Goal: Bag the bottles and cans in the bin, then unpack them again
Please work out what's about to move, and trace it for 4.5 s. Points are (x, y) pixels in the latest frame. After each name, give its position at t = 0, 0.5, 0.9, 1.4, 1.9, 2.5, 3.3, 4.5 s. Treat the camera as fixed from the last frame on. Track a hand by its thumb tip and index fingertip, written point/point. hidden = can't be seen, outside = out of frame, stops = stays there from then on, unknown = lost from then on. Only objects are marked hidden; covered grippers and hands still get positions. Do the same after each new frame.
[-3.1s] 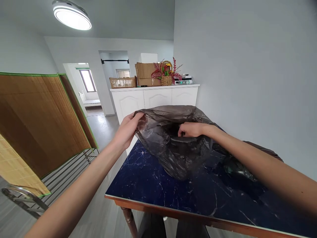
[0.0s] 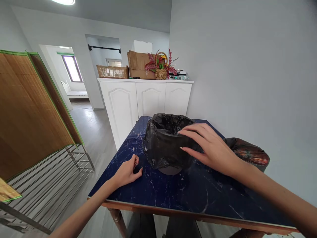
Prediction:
small gray bin: (170, 149) (181, 133) (204, 126) (217, 127) stops
black bin liner: (169, 139) (181, 126) (205, 119) (220, 120) stops
left hand: (142, 168)/(138, 166) (140, 166)/(139, 166) (141, 166)/(139, 167) (140, 166)/(139, 166) (139, 165)/(138, 162) (139, 166)/(138, 157) stops
right hand: (185, 146)/(178, 134) (185, 123)/(186, 120) (207, 115)/(211, 112) (201, 131)/(198, 125) (183, 179)/(182, 166) (184, 177)/(183, 165) (185, 178)/(184, 166) (186, 178)/(184, 167)

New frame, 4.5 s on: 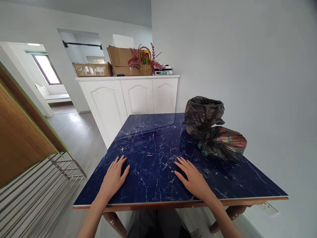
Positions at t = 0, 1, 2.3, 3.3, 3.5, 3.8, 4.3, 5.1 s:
black plastic bag: (222, 143) (222, 143) (222, 143) (161, 154) (162, 153) (159, 152) (159, 155) (156, 155)
left hand: (129, 167)/(127, 159) (129, 168)/(127, 160) (129, 168)/(128, 161) (153, 166)/(147, 170) (151, 162)/(149, 166) (136, 160)/(135, 162) (138, 155)/(139, 153) (131, 149)/(131, 147)
right hand: (175, 172)/(173, 162) (176, 173)/(174, 163) (189, 152)/(193, 144) (162, 155)/(155, 149) (161, 151)/(159, 152) (172, 138)/(174, 139) (175, 150)/(174, 143) (163, 147)/(163, 149)

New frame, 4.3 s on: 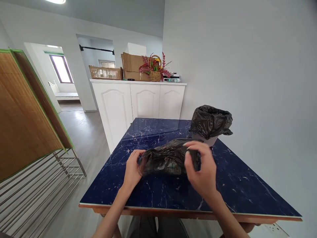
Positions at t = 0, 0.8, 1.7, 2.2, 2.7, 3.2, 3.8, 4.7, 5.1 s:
black plastic bag: (168, 159) (165, 158) (163, 156) (162, 166) (165, 169) (168, 171) (167, 172) (172, 169) (170, 163)
clear bottle with teal cap: hidden hidden hidden (158, 178) (158, 181) (130, 160) (127, 138) (149, 133) (149, 133)
left hand: (147, 157)/(147, 155) (141, 150)/(141, 148) (154, 158)/(157, 156) (149, 183)/(139, 187) (150, 187)/(150, 179) (100, 143)/(101, 144) (121, 125)/(117, 125) (155, 190)/(163, 187) (149, 159)/(154, 151)
right hand: (187, 154)/(188, 147) (173, 151)/(173, 153) (167, 163)/(164, 151) (174, 186)/(168, 166) (183, 164)/(180, 166) (186, 170)/(184, 165) (188, 178)/(188, 160) (188, 177)/(190, 159) (188, 176)/(188, 162)

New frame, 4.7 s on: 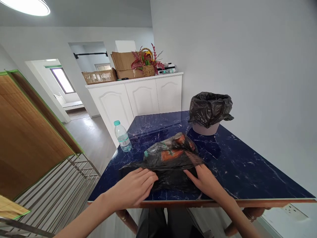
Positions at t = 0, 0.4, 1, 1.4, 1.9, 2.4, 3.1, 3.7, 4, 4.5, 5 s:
black plastic bag: (167, 163) (166, 157) (168, 156) (168, 157) (169, 155) (167, 153) (158, 158) (157, 160) (163, 159) (169, 166) (168, 172)
clear bottle with teal cap: (158, 149) (158, 149) (158, 149) (159, 144) (160, 142) (129, 146) (112, 148) (115, 144) stops
orange soda can: (171, 155) (171, 155) (171, 155) (171, 155) (171, 155) (171, 155) (171, 155) (171, 155) (171, 155) (172, 162) (169, 166)
left hand: (150, 186)/(158, 182) (147, 156)/(151, 147) (148, 153)/(146, 148) (149, 150)/(146, 150) (154, 141)/(150, 145) (94, 132)/(107, 130) (104, 135)/(102, 134) (101, 143)/(104, 142) (156, 166)/(165, 162) (171, 166)/(168, 160) (169, 176)/(165, 159)
right hand: (186, 169)/(186, 151) (185, 169)/(185, 154) (186, 167)/(187, 154) (187, 167)/(187, 154) (187, 167)/(187, 154) (187, 166)/(186, 154) (187, 166)/(187, 157) (187, 167)/(187, 155) (188, 167)/(186, 157) (190, 165)/(186, 161) (189, 165)/(186, 162)

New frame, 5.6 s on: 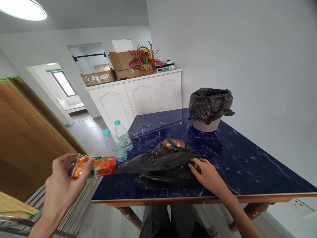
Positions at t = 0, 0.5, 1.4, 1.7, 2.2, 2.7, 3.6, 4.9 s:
black plastic bag: (161, 167) (161, 168) (166, 164) (169, 160) (170, 158) (170, 158) (165, 168) (166, 167)
orange soda can: (95, 167) (109, 164) (111, 161) stops
orange soda can: (174, 144) (174, 144) (174, 144) (174, 144) (174, 144) (171, 142) (169, 149) (97, 179)
left hand: (94, 160)/(77, 157) (115, 156)/(102, 149) (164, 169)/(169, 166) (164, 149)/(165, 143) (161, 142)/(166, 137) (165, 140)/(168, 137) (168, 157)/(167, 141) (103, 173)/(89, 163)
right hand: (189, 164)/(187, 163) (189, 164)/(187, 164) (189, 164)/(186, 158) (190, 163)/(186, 156) (190, 163)/(186, 155) (190, 163)/(186, 156) (191, 163)/(186, 157) (191, 165)/(188, 160)

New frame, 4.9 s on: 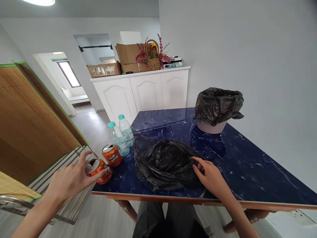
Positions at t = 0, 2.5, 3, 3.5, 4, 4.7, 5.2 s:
black plastic bag: (167, 165) (165, 143) (174, 140) (198, 162) (192, 168) (200, 171) (191, 174)
left hand: (104, 165)/(91, 154) (114, 103)/(106, 95) (144, 173)/(140, 162) (192, 209)/(191, 176) (180, 157)/(174, 144) (174, 164)/(174, 154) (154, 184)/(162, 167)
right hand: (193, 164)/(190, 159) (229, 119)/(219, 119) (230, 126)/(221, 128) (220, 141)/(222, 142) (199, 155)/(194, 141) (220, 213)/(194, 187) (213, 223)/(195, 195)

